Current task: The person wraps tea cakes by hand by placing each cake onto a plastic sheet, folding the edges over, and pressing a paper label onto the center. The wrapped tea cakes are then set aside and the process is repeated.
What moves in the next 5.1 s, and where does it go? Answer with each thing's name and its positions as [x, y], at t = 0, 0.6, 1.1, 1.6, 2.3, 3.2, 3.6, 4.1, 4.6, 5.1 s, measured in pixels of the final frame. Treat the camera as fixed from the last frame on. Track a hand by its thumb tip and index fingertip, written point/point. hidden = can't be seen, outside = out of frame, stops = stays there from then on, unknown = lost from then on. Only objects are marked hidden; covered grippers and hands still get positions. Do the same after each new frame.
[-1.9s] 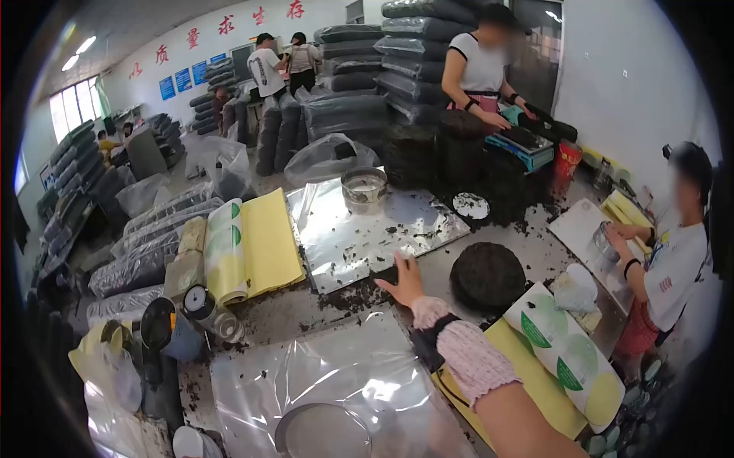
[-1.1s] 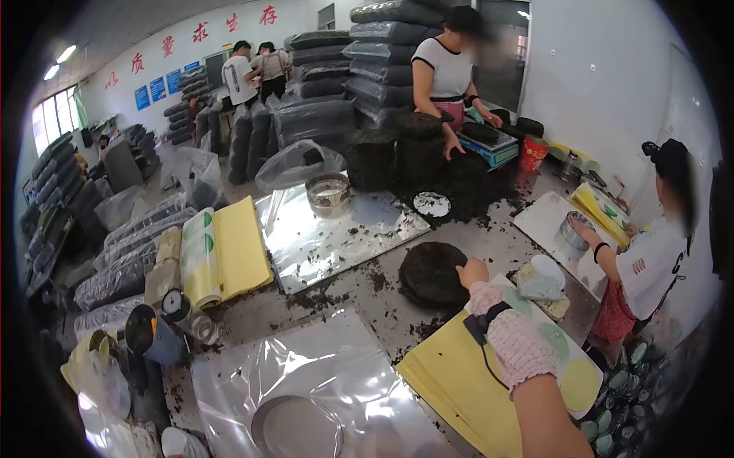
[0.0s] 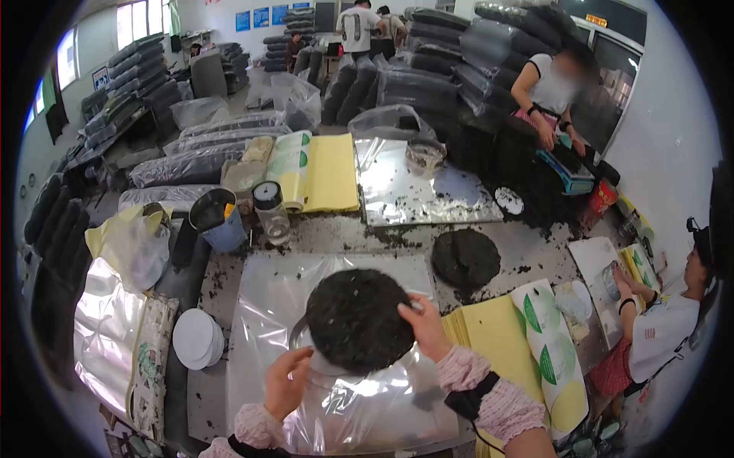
dark round tea cake: [359, 319] [312, 321] [319, 325] [322, 333] [329, 339] [340, 344] [347, 327] [340, 343] [325, 367] [325, 367]
dark round tea cake: [464, 259] [464, 259] [464, 259] [464, 259] [464, 259] [464, 259] [464, 259] [453, 239] [308, 290] [323, 304]
left hand: [307, 361]/[309, 349] [286, 348]/[286, 334] [294, 352]/[296, 338] [279, 350]/[281, 335] [322, 379]/[313, 311] [342, 367]/[350, 332] [339, 372]/[351, 330] [346, 356]/[337, 328] [268, 274]/[267, 249] [284, 295]/[283, 271]
right hand: [400, 307]/[401, 296] [309, 370]/[308, 364] [325, 371]/[327, 367] [439, 351]/[443, 328] [352, 361]/[344, 308] [351, 436]/[341, 410] [456, 283]/[467, 255] [460, 267]/[456, 238] [365, 311]/[368, 268] [361, 292]/[368, 279]

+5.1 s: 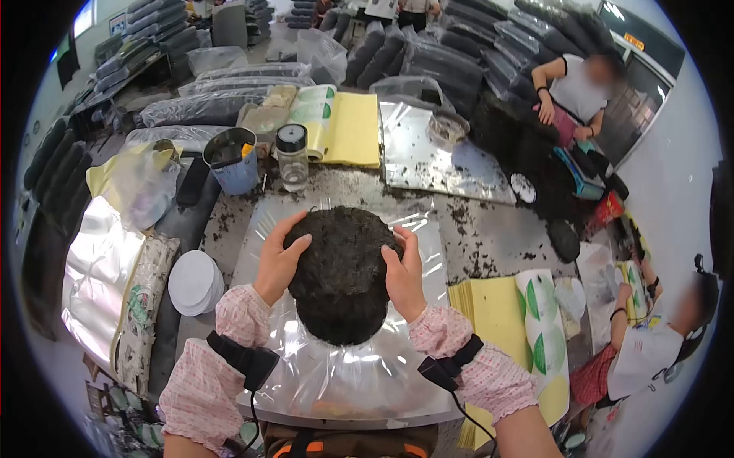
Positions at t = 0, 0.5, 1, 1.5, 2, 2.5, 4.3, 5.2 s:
dark round tea cake: [342, 254] [351, 294] [348, 290] [348, 293] stops
clear plastic sheet: [342, 326] [342, 326] [342, 326] [342, 326] [347, 302] [338, 288] [348, 298] [340, 295]
left hand: [304, 240]/[305, 215] [317, 281]/[317, 260] [346, 300]/[377, 279] [345, 304]/[366, 279] [287, 308]/[278, 284] [339, 309]/[317, 265] [370, 317]/[363, 279] [367, 319]/[362, 276]
right hand: [385, 246]/[393, 234] [322, 331]/[325, 277] [323, 321]/[326, 282] [330, 325]/[322, 290] [416, 314]/[440, 270] [359, 305]/[359, 278] [533, 350]/[546, 338] [568, 362]/[566, 360]

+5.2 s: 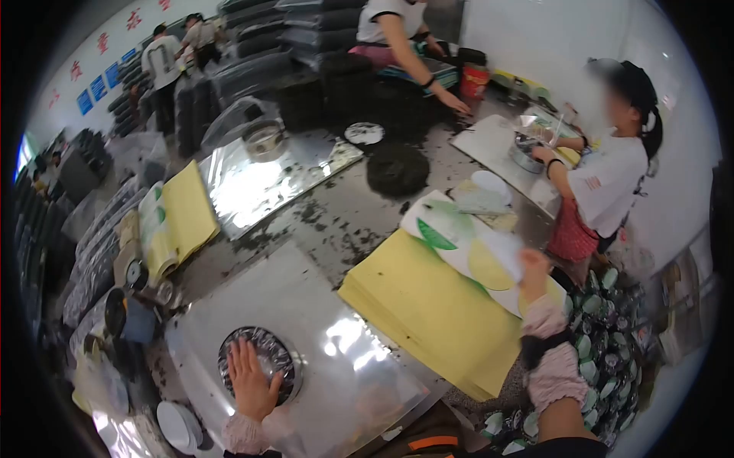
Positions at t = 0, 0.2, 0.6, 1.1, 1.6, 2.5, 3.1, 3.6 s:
metal ring mold: [264, 365] [264, 365] [264, 365] [264, 365] [264, 365] [281, 407] [280, 411] [288, 423]
round green paper label: [505, 252] [575, 230] [248, 367] [239, 363] [252, 364] hidden hidden hidden
clear plastic sheet: hidden hidden hidden hidden hidden [245, 383] [253, 383] [261, 385]
left hand: [281, 376]/[248, 346] [282, 373]/[246, 346] [281, 381]/[270, 358] [239, 378]/[220, 349] [248, 367]/[235, 344] [247, 426]/[244, 422] outside outside
right hand: [525, 257]/[522, 257] [561, 238]/[551, 238] [272, 394]/[249, 358] [247, 399]/[222, 368] [256, 392]/[238, 371] [281, 410]/[264, 397] [313, 439]/[310, 425] [330, 453]/[319, 441]

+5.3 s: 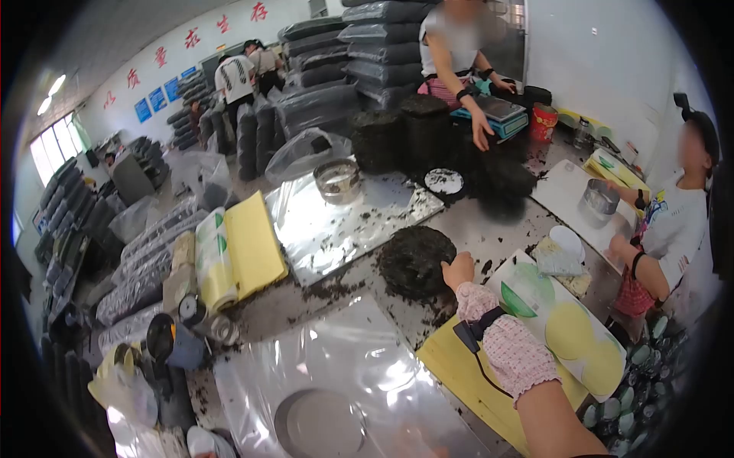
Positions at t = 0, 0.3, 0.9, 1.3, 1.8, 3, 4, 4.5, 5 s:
dark round tea cake: hidden [421, 257] [338, 399] [342, 407] [334, 412] hidden hidden hidden hidden
dark round tea cake: hidden [389, 309] [389, 309] [389, 309] [389, 309] [301, 433] [310, 431] [313, 427] [307, 428]
clear plastic sheet: [327, 395] [327, 395] [327, 395] [327, 395] [327, 395] [327, 395] [327, 395] [330, 413] [318, 414]

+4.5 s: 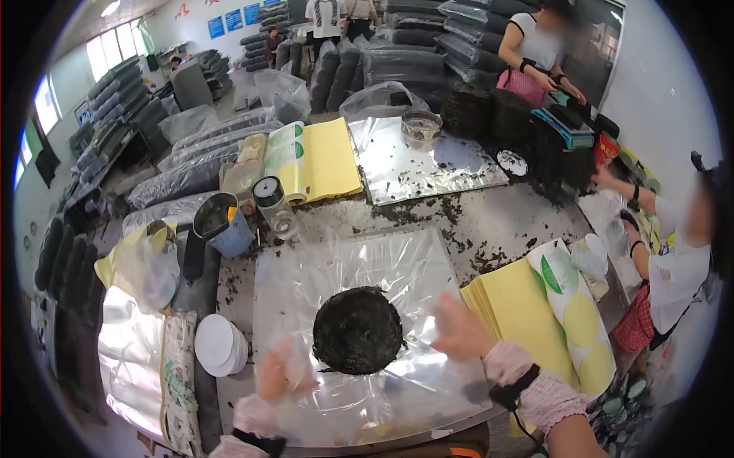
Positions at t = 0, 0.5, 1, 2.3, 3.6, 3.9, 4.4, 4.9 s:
metal ring mold: hidden [359, 329] [359, 329] [359, 329] [359, 329] [359, 329] [359, 329] [381, 339]
dark round tea cake: [358, 330] [358, 326] [364, 319] [361, 327] [356, 323] [359, 323] [362, 329] [374, 334]
clear plastic sheet: [358, 332] [352, 325] [351, 326] [349, 334] [362, 332] [359, 330] [359, 327] [372, 328]
round green paper label: hidden hidden hidden [561, 269] [355, 321] [359, 322] [363, 323] [380, 330]
left hand: [305, 364]/[286, 339] [358, 345]/[336, 313] [360, 316]/[345, 298] [382, 344]/[365, 310] [374, 340]/[378, 312] [382, 338]/[383, 310] [346, 333]/[342, 309] [356, 333]/[355, 326]
right hand: [435, 335]/[446, 293] [363, 344]/[362, 309] [354, 305]/[351, 282] [556, 280]/[557, 276] [342, 354]/[332, 316] unknown

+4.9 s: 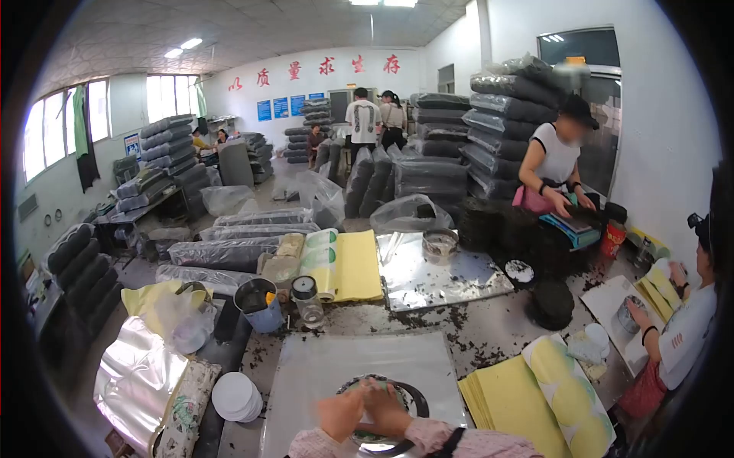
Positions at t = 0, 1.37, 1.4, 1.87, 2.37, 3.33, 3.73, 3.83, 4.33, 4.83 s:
metal ring mold: [382, 412] [350, 434] [349, 440] hidden hidden [359, 408] [359, 408] [359, 408] [359, 408] hidden
clear plastic sheet: hidden [339, 393] [341, 394] [344, 402] [348, 411] [409, 348] stops
dark round tea cake: [552, 300] [552, 300] [552, 300] [552, 300] [552, 300] [552, 300] [489, 326] [469, 334] [385, 375] [363, 417]
dark round tea cake: hidden hidden hidden hidden hidden [542, 308] [483, 327] [466, 336] [465, 329] [465, 329]
white paper disc: hidden hidden hidden hidden hidden hidden [245, 383] [241, 389] [363, 401] hidden
left hand: [361, 401]/[362, 396] outside outside unknown
right hand: [357, 425]/[360, 391] outside/[373, 456] outside/[370, 457] unknown

